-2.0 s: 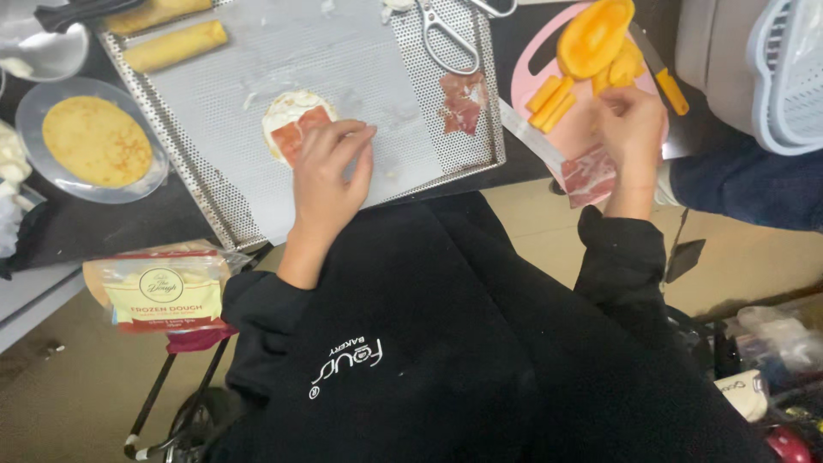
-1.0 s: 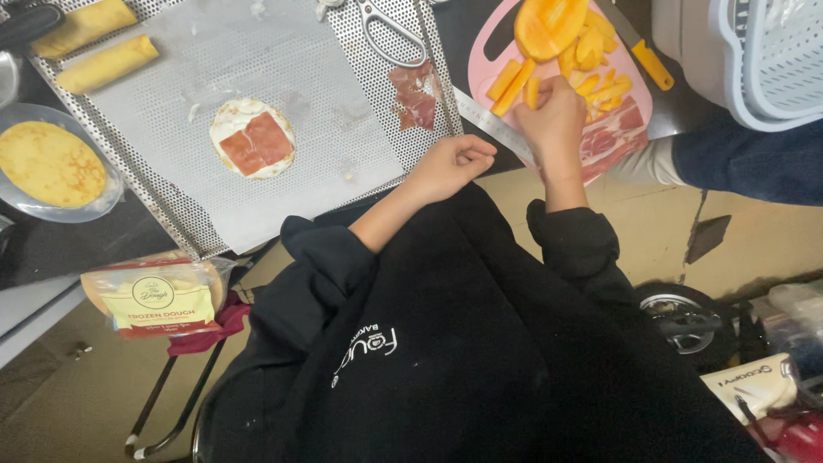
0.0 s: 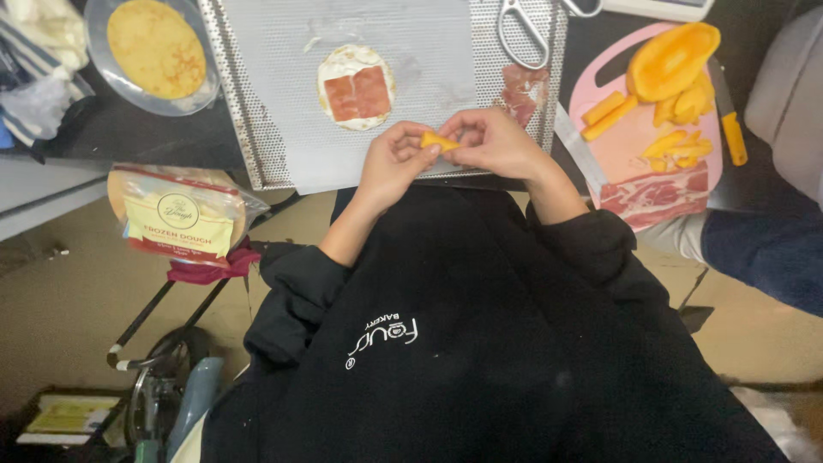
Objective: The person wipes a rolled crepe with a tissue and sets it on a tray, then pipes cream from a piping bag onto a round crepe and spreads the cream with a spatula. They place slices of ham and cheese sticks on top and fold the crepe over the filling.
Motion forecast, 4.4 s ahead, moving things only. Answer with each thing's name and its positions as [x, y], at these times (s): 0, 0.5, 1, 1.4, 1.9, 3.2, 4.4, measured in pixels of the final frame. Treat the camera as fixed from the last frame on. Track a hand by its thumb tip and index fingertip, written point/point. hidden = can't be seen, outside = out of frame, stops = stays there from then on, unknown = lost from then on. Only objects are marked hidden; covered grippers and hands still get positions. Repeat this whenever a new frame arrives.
short yellow-orange stick: [438, 141] [376, 106] [425, 128] [601, 145] [610, 144] [603, 139] [618, 146]
long yellow-orange stick: [610, 118] [610, 118] [610, 118] [610, 118] [610, 118] [610, 118] [631, 111]
thick yellow-orange stick: [602, 108] [602, 108] [602, 108] [602, 108] hidden [582, 103] [582, 112]
left hand: [436, 149]/[432, 132] [363, 120]/[354, 103] [413, 139]/[412, 112] [500, 151]/[504, 128] [559, 119]/[585, 101] [568, 115]/[563, 100] [575, 119]/[574, 97]
right hand: [449, 155]/[441, 138] [392, 113]/[379, 89] [427, 143]/[423, 121] [586, 151]/[594, 142] [600, 146]/[610, 139] [596, 152]/[613, 140] [621, 117]/[639, 106]

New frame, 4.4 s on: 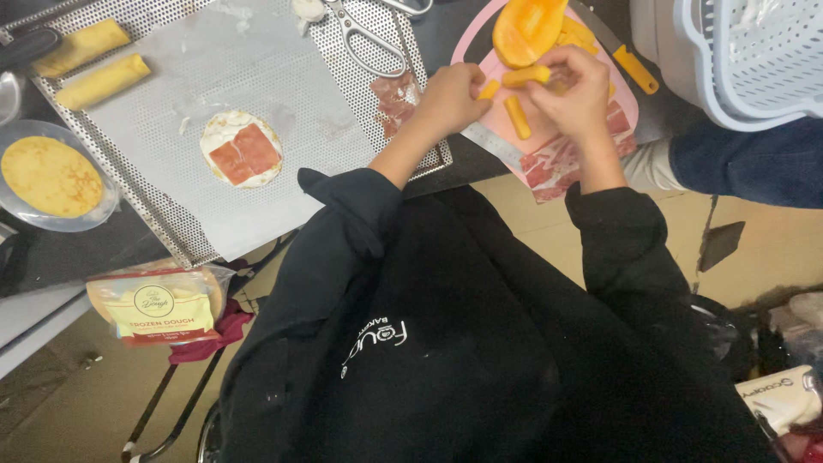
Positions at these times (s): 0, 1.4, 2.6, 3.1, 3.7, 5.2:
long yellow-orange stick: [526, 77] [269, 150] [276, 159] stops
left hand: [489, 99]/[481, 78] [277, 162]/[264, 150] [285, 167]/[275, 155] [261, 182]/[245, 164] [210, 175]/[199, 162] [320, 12]/outside
right hand: [530, 83]/[542, 67] [311, 140]/[293, 126] [311, 155]/[296, 142] [338, 137]/[327, 111] [403, 51]/[399, 32] unknown

